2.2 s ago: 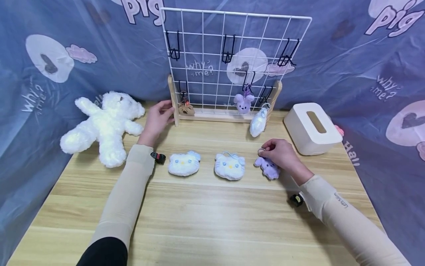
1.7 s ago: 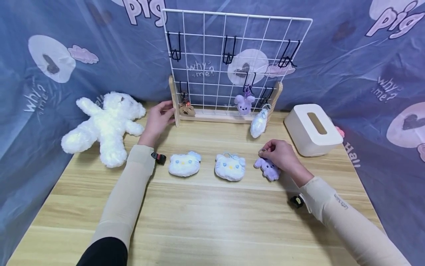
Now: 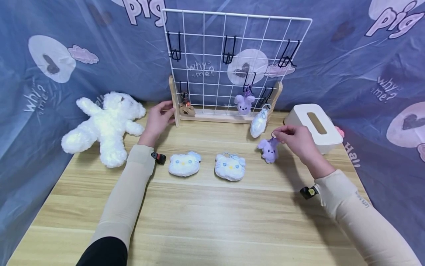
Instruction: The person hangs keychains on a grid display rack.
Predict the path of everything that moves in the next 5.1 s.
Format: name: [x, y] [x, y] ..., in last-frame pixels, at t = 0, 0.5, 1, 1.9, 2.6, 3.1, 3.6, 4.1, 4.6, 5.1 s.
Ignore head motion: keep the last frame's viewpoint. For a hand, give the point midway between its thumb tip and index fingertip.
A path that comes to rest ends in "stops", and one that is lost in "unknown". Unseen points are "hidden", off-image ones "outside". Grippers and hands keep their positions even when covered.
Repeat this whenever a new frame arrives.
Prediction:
purple bunny plush keychain: [269, 150] [269, 140] [274, 132] [282, 106] [284, 92] [278, 91] [275, 85] [274, 84] stops
right hand: [279, 132] [284, 126] [288, 115] [299, 81] [304, 63] [300, 64] [297, 58] [296, 56] [298, 61] [278, 89]

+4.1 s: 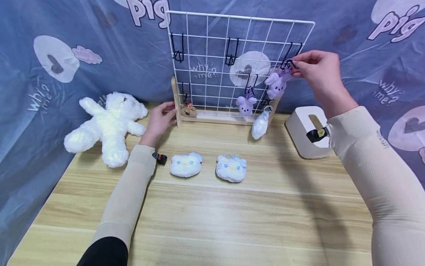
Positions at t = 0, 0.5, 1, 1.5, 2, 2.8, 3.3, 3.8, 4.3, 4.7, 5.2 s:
white cat plush keychain: [231, 169] [231, 169] [231, 169] [231, 169] [231, 169] [231, 169] [231, 171] [231, 171] [231, 171] [231, 168] [230, 157]
right hand: [299, 58] [300, 64] [281, 91] [251, 124] [239, 141] [232, 155] [233, 158] [233, 157] [233, 151] [235, 147] [237, 137]

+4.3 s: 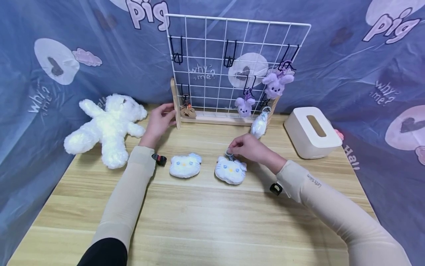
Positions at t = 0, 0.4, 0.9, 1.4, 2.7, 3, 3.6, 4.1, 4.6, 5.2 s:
white cat plush keychain: [230, 171] [230, 169] [229, 158] [228, 139] [225, 104] [227, 95] [228, 89] stops
right hand: [232, 152] [234, 147] [236, 137] [235, 127] [234, 77] [238, 66] [239, 59] [239, 60] [237, 59] [237, 57]

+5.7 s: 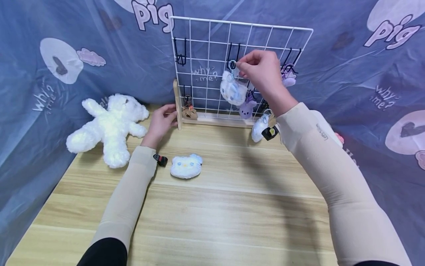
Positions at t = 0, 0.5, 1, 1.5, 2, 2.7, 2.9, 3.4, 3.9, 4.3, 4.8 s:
right hand: [241, 62] [242, 72] [220, 97] [205, 120] [195, 138] [192, 154] [191, 157] [186, 159] [186, 159] [187, 158] [189, 150]

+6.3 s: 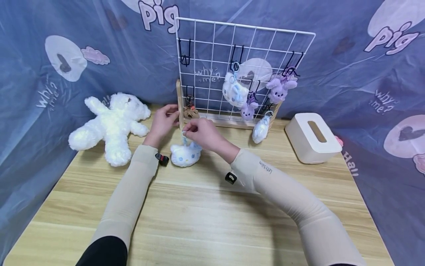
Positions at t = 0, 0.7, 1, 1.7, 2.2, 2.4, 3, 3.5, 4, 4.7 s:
white cat plush keychain: [186, 154] [183, 138] [184, 133] [181, 112] [180, 97] [185, 93] [186, 91] [182, 90] [183, 89] [186, 86]
right hand: [187, 133] [182, 123] [181, 113] [180, 84] [181, 63] [182, 58] [186, 57] [183, 57] [186, 57] [190, 55]

